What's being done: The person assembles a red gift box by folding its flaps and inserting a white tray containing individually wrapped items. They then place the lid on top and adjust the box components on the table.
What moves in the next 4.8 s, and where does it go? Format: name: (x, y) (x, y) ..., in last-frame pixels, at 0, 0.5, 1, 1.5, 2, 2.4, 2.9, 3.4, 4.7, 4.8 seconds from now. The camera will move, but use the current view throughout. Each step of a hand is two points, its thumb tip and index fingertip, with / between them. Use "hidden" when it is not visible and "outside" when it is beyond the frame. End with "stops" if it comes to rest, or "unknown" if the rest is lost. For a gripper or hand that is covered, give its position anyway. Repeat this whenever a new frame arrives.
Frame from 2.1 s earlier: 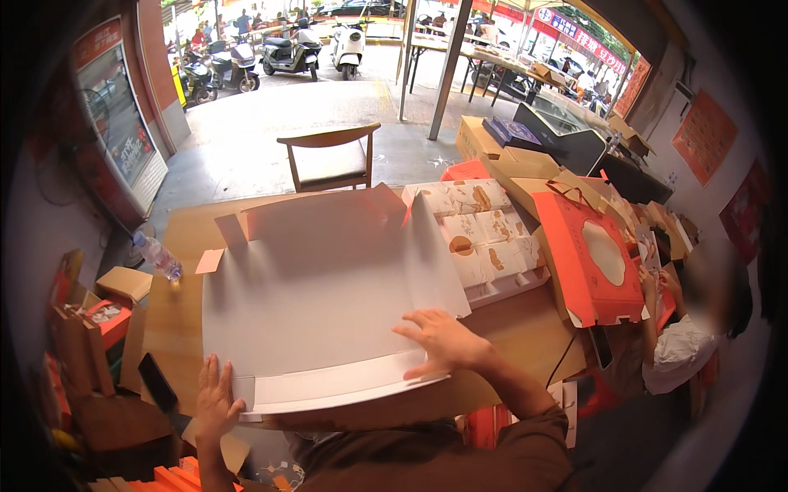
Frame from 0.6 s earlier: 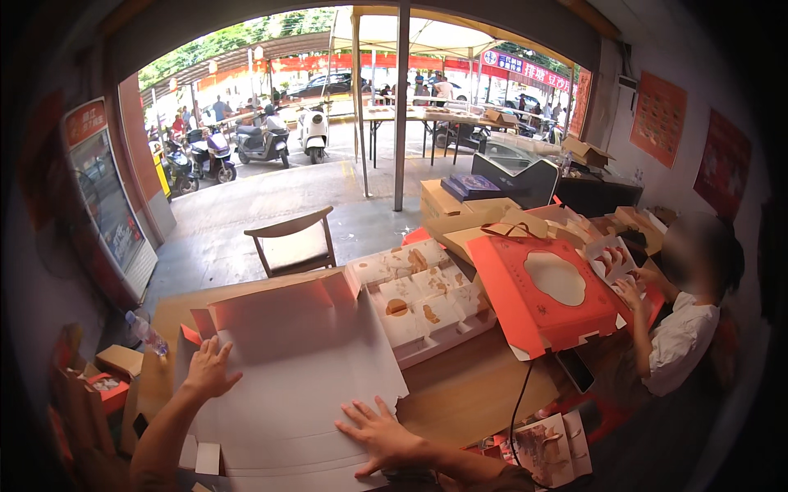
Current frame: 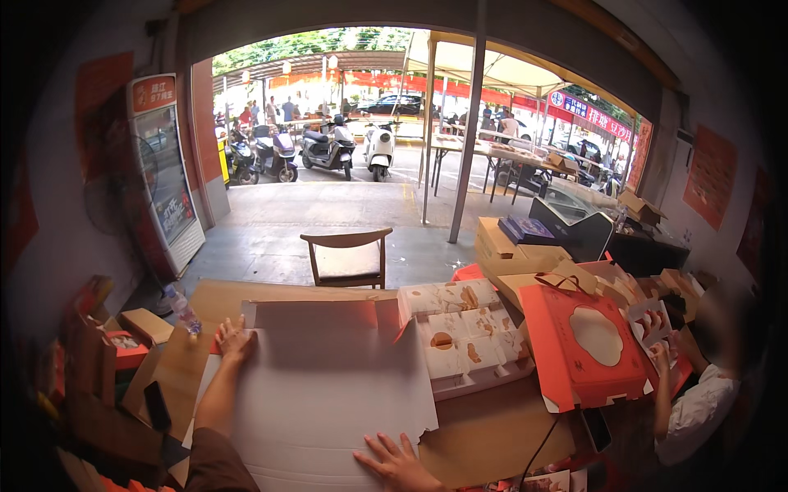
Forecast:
red and white unfolded gift box: (330, 394) (323, 394) (317, 393) (320, 391) (331, 387) (336, 381) (329, 389) (330, 387) (336, 378) (333, 376)
left hand: (257, 331)/(239, 316) (271, 335)/(244, 318) (272, 334)/(246, 316) (271, 335)/(246, 317) (266, 334)/(243, 317) stops
right hand: outside/(361, 454) outside/(365, 451) (396, 365)/(395, 340) (394, 337)/(395, 300) (393, 305)/(402, 289) (397, 293)/(401, 288) (402, 287)/(400, 287) (400, 337)/(410, 322) (431, 344)/(423, 340) (429, 343)/(420, 338)

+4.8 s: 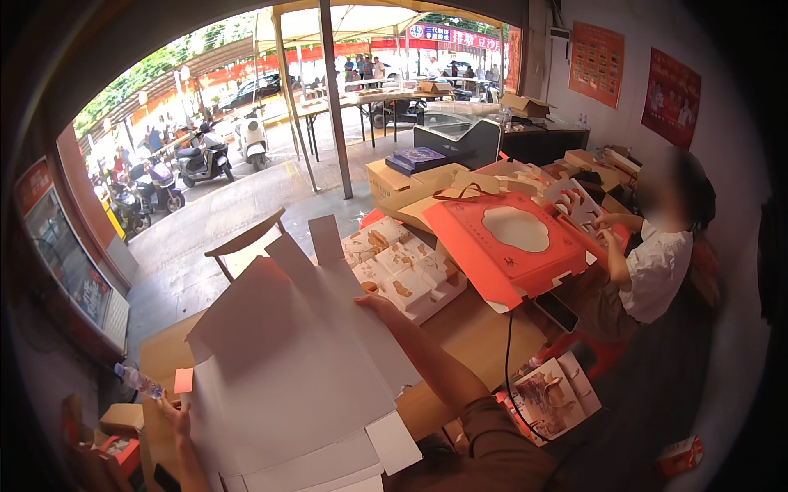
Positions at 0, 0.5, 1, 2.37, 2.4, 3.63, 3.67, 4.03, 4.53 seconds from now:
red and white unfolded gift box: (291, 371) (293, 376) (297, 379) (283, 330) (283, 324) (460, 201) (459, 206) (469, 220) (465, 181)
left hand: (184, 401)/(168, 389) (183, 376)/(167, 370) (193, 370)/(184, 366) (164, 393)/(159, 379) (164, 394)/(159, 379) (287, 174)/(285, 171) (300, 177)/(298, 174) (295, 178)/(299, 175) (302, 187)/(303, 176)
right hand: (356, 299)/(346, 298) (367, 307)/(356, 304) (372, 316)/(364, 313) (374, 239)/(362, 219) (377, 229)/(367, 207) (593, 162)/(592, 153) (596, 170)/(592, 160) (615, 167)/(611, 143) (603, 144)/(606, 139)

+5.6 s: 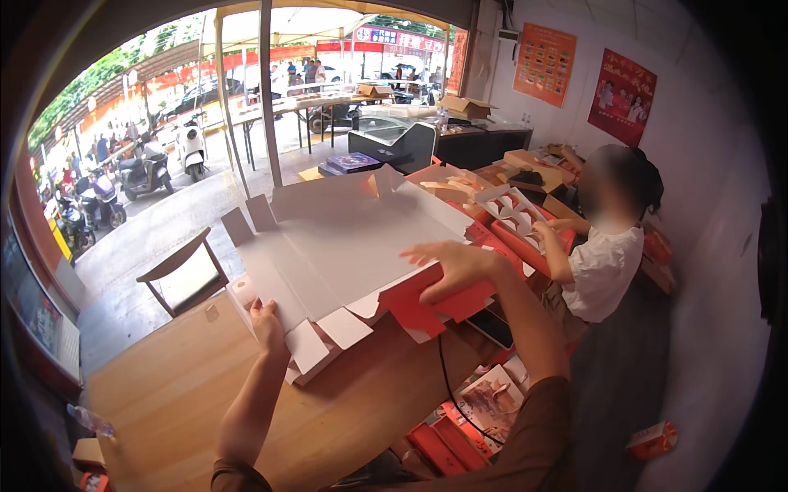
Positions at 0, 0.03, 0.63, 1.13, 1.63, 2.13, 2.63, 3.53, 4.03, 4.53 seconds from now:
red and white unfolded gift box: (347, 246) (349, 246) (391, 241) (409, 247) (410, 246) (400, 249) (407, 244) (414, 247) stops
left hand: (269, 301)/(264, 293) (272, 304)/(267, 296) (342, 339)/(354, 337) (302, 357)/(301, 341) (269, 388)/(266, 378) (258, 384)/(258, 377) (263, 383)/(264, 379) (263, 382)/(265, 378) (266, 385)/(265, 378) (260, 381)/(245, 358)
right hand: (425, 290)/(407, 255) (426, 302)/(403, 267) (516, 221)/(521, 207) (426, 323)/(414, 313) (446, 332)/(443, 299) (324, 310)/(327, 278) (372, 278)/(360, 261) (302, 351)/(297, 313) (346, 307)/(360, 288) (360, 294)/(371, 288)

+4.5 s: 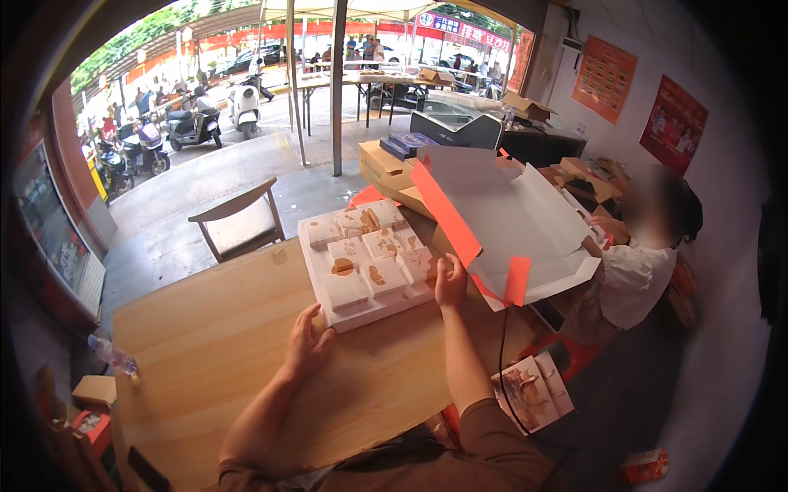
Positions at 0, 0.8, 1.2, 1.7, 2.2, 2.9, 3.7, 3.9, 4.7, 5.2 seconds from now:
white tray of small patterned boxes: (368, 263) (326, 291) (328, 291) (327, 290) (320, 317) (319, 317) (321, 317) (316, 317) (291, 321) (296, 322)
small white box with leaf sprig print: (384, 214) (380, 254) (380, 254) (375, 252) (373, 325) (360, 320) (360, 320) (360, 320) (338, 349) (359, 394)
small white box with gold picture: (384, 244) (341, 282) (342, 282) (338, 280) (324, 320) (307, 317) stops
left hand: (327, 329)/(317, 304) (228, 302)/(225, 295) (257, 307)/(242, 294) (263, 314)/(247, 294) (240, 306)/(229, 295) (303, 353)/(286, 303) (282, 366)/(261, 320) (297, 353)/(273, 309) (329, 374)/(331, 324) (319, 380)/(328, 338)
right hand: (438, 260)/(445, 257) (391, 280)/(396, 267) (383, 289)/(392, 270) (377, 298)/(380, 278) (363, 321)/(360, 313) (386, 289)/(387, 281) (383, 296)/(382, 285) (378, 300)/(371, 290) (358, 313)/(354, 298) (366, 318)/(357, 308)

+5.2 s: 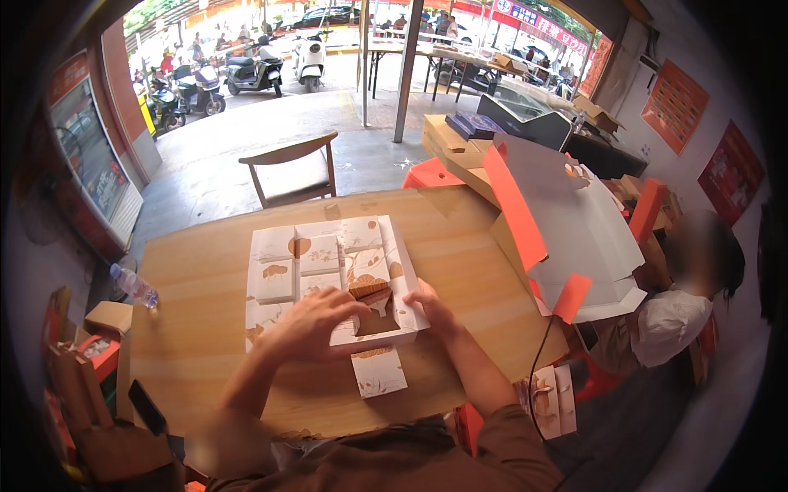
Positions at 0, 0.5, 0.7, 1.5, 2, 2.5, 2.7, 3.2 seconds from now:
white tray of small patterned boxes: (332, 284) (335, 285) (334, 283) (343, 274) stops
small white box with gold picture: (320, 284) (324, 290) (324, 286) (380, 368) (369, 363) (338, 369) (334, 369) (319, 377)
left hand: (347, 351)/(365, 310) (310, 314)/(323, 270) (308, 305)/(321, 259) (371, 405)/(398, 351) (347, 391)/(376, 342) (322, 395)/(340, 347) stops
right hand: (407, 295)/(398, 282) (410, 294)/(399, 279) (411, 294)/(399, 278) (410, 286)/(404, 271) (412, 286)/(408, 270) (412, 286)/(406, 271) (414, 288)/(410, 272) (414, 282)/(407, 264)

